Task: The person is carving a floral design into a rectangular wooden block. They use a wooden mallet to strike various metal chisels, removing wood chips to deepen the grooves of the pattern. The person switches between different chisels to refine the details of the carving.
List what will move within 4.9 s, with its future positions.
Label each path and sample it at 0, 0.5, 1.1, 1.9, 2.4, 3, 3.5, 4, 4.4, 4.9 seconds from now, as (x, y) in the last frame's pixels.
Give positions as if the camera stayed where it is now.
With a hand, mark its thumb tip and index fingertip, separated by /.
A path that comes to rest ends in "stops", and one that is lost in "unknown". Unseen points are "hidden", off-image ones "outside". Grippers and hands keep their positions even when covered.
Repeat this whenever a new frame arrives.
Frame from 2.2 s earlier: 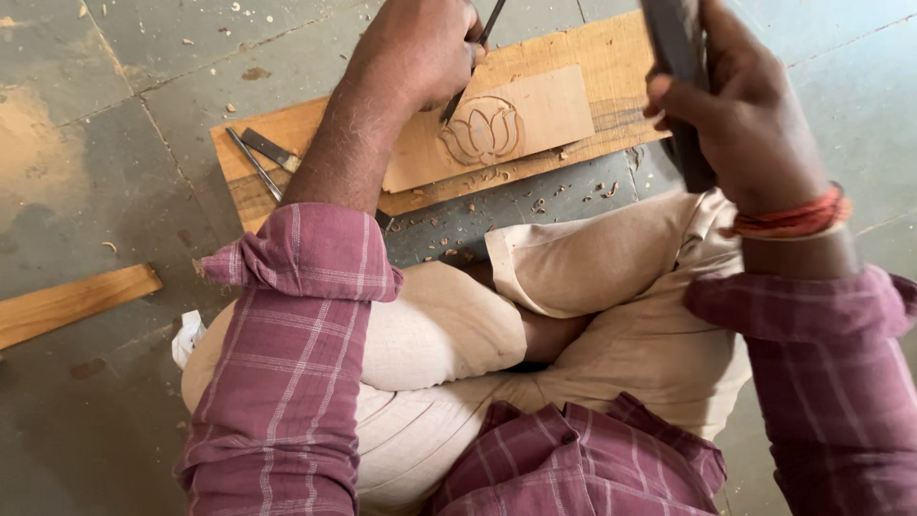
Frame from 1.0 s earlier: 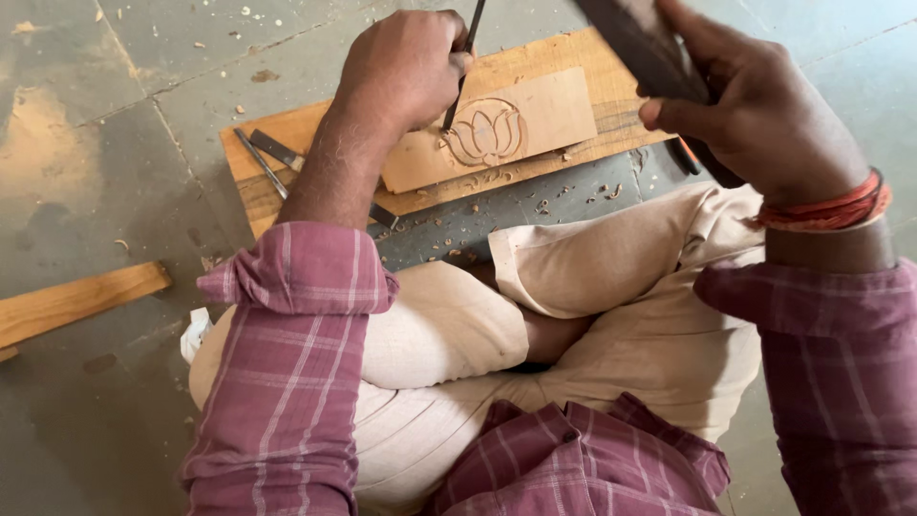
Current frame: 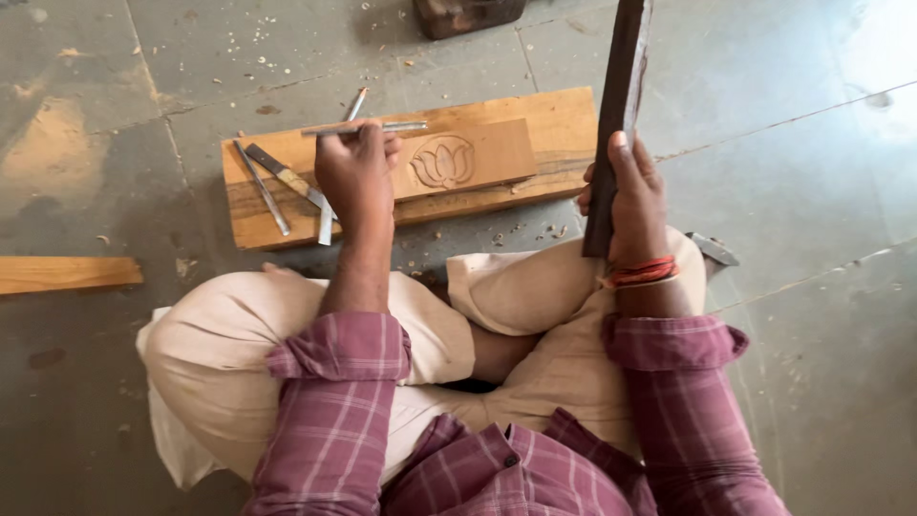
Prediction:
dark wooden stick mallet: (616, 115) (593, 77) (372, 91) (399, 71) (356, 83) (410, 72) (400, 62) (348, 52) (394, 60) (429, 60)
thin round metal chisel: (364, 129) (389, 127) (421, 125) (421, 116) (414, 118) (423, 118) (423, 112) (423, 113) (423, 116) (432, 117)
left hand: (373, 118)/(369, 120) (397, 125)/(387, 122) (424, 123)/(414, 133) (426, 116)/(416, 119) (425, 113)/(411, 111) (434, 111)/(424, 123) (436, 110)/(424, 119) (437, 113)/(425, 111) stops
right hand: (619, 138)/(603, 132) (556, 156)/(597, 88) (383, 89)/(326, 56) (398, 74)/(333, 47) (387, 89)/(318, 39) (397, 81)/(328, 45) (402, 76)/(335, 43) (397, 53)/(321, 14) (413, 69)/(350, 29) (423, 69)/(357, 37)

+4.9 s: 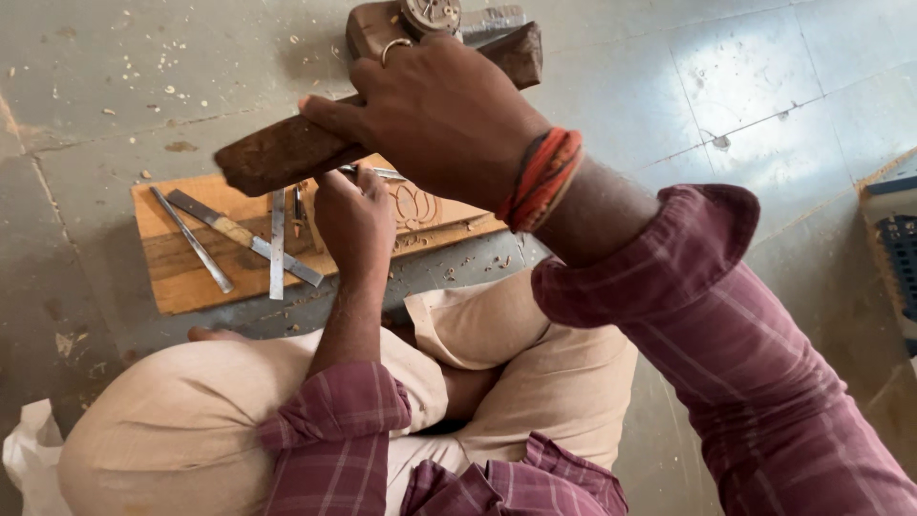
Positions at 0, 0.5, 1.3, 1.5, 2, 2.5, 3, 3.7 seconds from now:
dark wooden stick mallet: (375, 115) (341, 104) (329, 132) (357, 129) (293, 117) (271, 103) (297, 134) (327, 151)
left hand: (365, 164)/(350, 164) (359, 162)/(347, 159) (365, 172)/(351, 170) (364, 168)/(353, 178) (361, 174)/(350, 166) (360, 175)/(350, 167) (355, 179)/(341, 170) (363, 179)/(351, 183)
right hand: (368, 123)/(298, 86) (376, 121)/(313, 56) (357, 132)/(269, 90) (369, 127)/(298, 98) (350, 117)/(280, 76) (347, 125)/(287, 60) (342, 149)/(295, 85) (362, 148)/(286, 112)

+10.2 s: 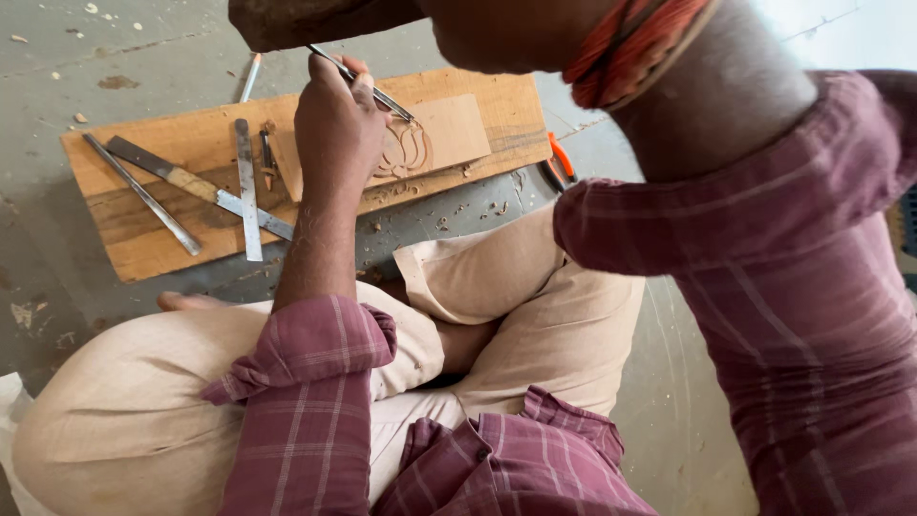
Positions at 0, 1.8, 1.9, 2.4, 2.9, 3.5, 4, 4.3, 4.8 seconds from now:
dark wooden stick mallet: (401, 4) (429, 12) (454, 28) (563, 99) (587, 134) (579, 143) (559, 134) (535, 131) (515, 117)
thin round metal chisel: (361, 83) (371, 71) (363, 68) (287, 8) (249, 41) (312, 84) (165, 163) (168, 154) (171, 164)
left hand: (369, 73)/(352, 66) (374, 75)/(363, 67) (375, 75)/(364, 71) (318, 14)/(319, 19) (285, 51)/(275, 49) (325, 107)/(315, 96) (175, 172)/(161, 176) (173, 173)/(166, 162) (181, 179)/(162, 171)
right hand: (444, 11)/(449, 6) (491, 24)/(504, 16) (494, 34)/(512, 37) (554, 137)/(541, 111) (560, 135)/(553, 143) (543, 144)/(544, 149) (526, 156)/(526, 150) (495, 171)/(508, 133) (461, 165)/(489, 112)

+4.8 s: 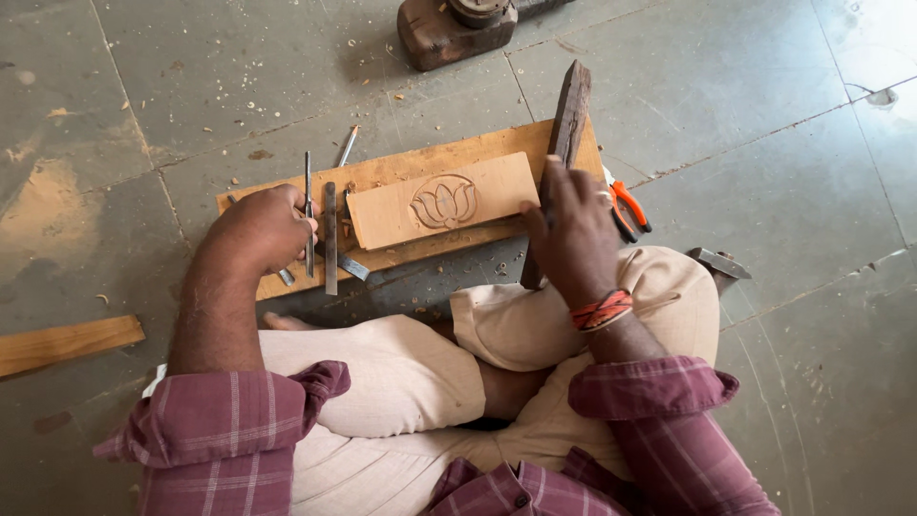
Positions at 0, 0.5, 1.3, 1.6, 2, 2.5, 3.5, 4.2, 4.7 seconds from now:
thin round metal chisel: (308, 214) (310, 214) (317, 221) (320, 221) (315, 215) (309, 207) (284, 213) (267, 248) (250, 237)
left hand: (312, 225)/(304, 218) (309, 227)/(303, 217) (319, 232)/(314, 231) (321, 231)/(317, 232) (320, 227)/(313, 230) (314, 221)/(306, 214) (283, 229)/(284, 229) (266, 242)/(261, 255) (349, 258)/(330, 268)
right hand: (522, 209)/(550, 161) (492, 217)/(502, 209) (582, 183)/(587, 167) (563, 188)/(585, 165) (552, 193)/(566, 169) (547, 196)/(578, 165) (530, 222)/(590, 179) (535, 221)/(591, 180) (527, 218)/(585, 173)

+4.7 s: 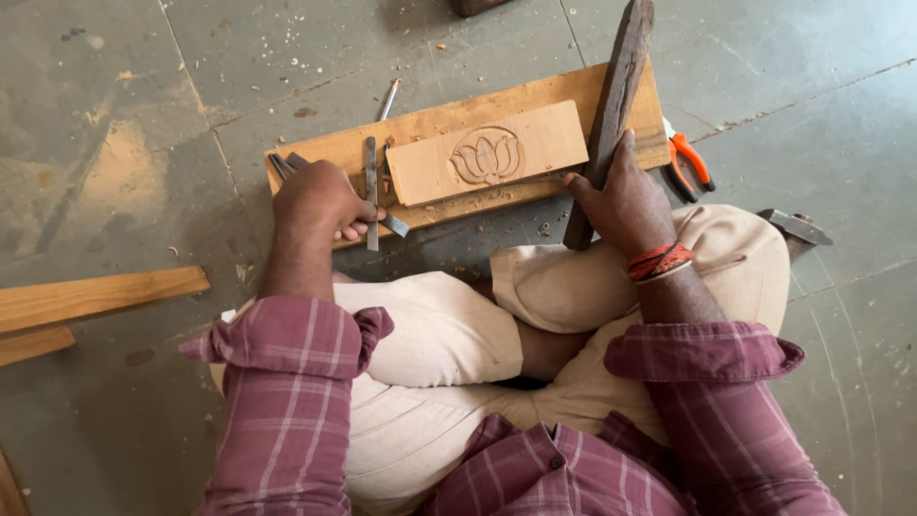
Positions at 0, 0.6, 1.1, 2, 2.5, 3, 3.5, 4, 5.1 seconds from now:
dark wooden stick mallet: (608, 125) (607, 129) (607, 126) (618, 121) (607, 124) (588, 115) (588, 115) (588, 115) (668, 60)
flat steel chisel: (371, 193) (347, 167) (440, 134) (404, 102) (428, 111) (539, 177) (531, 157) (545, 173) (562, 155)
left hand: (383, 218)/(365, 228) (347, 188)/(335, 166) (449, 173)/(446, 160) (423, 124)/(416, 116) (441, 117)/(439, 121) (542, 208)/(547, 166) (542, 224)/(525, 152) (551, 177)/(558, 119) (556, 156)/(575, 122)
right hand: (567, 178)/(635, 128) (569, 179)/(637, 131) (569, 180)/(639, 128) (595, 173)/(605, 143) (585, 161)/(629, 136) (559, 197)/(540, 193) (542, 175)/(542, 156) (559, 197)/(556, 166) (619, 146)/(626, 138)

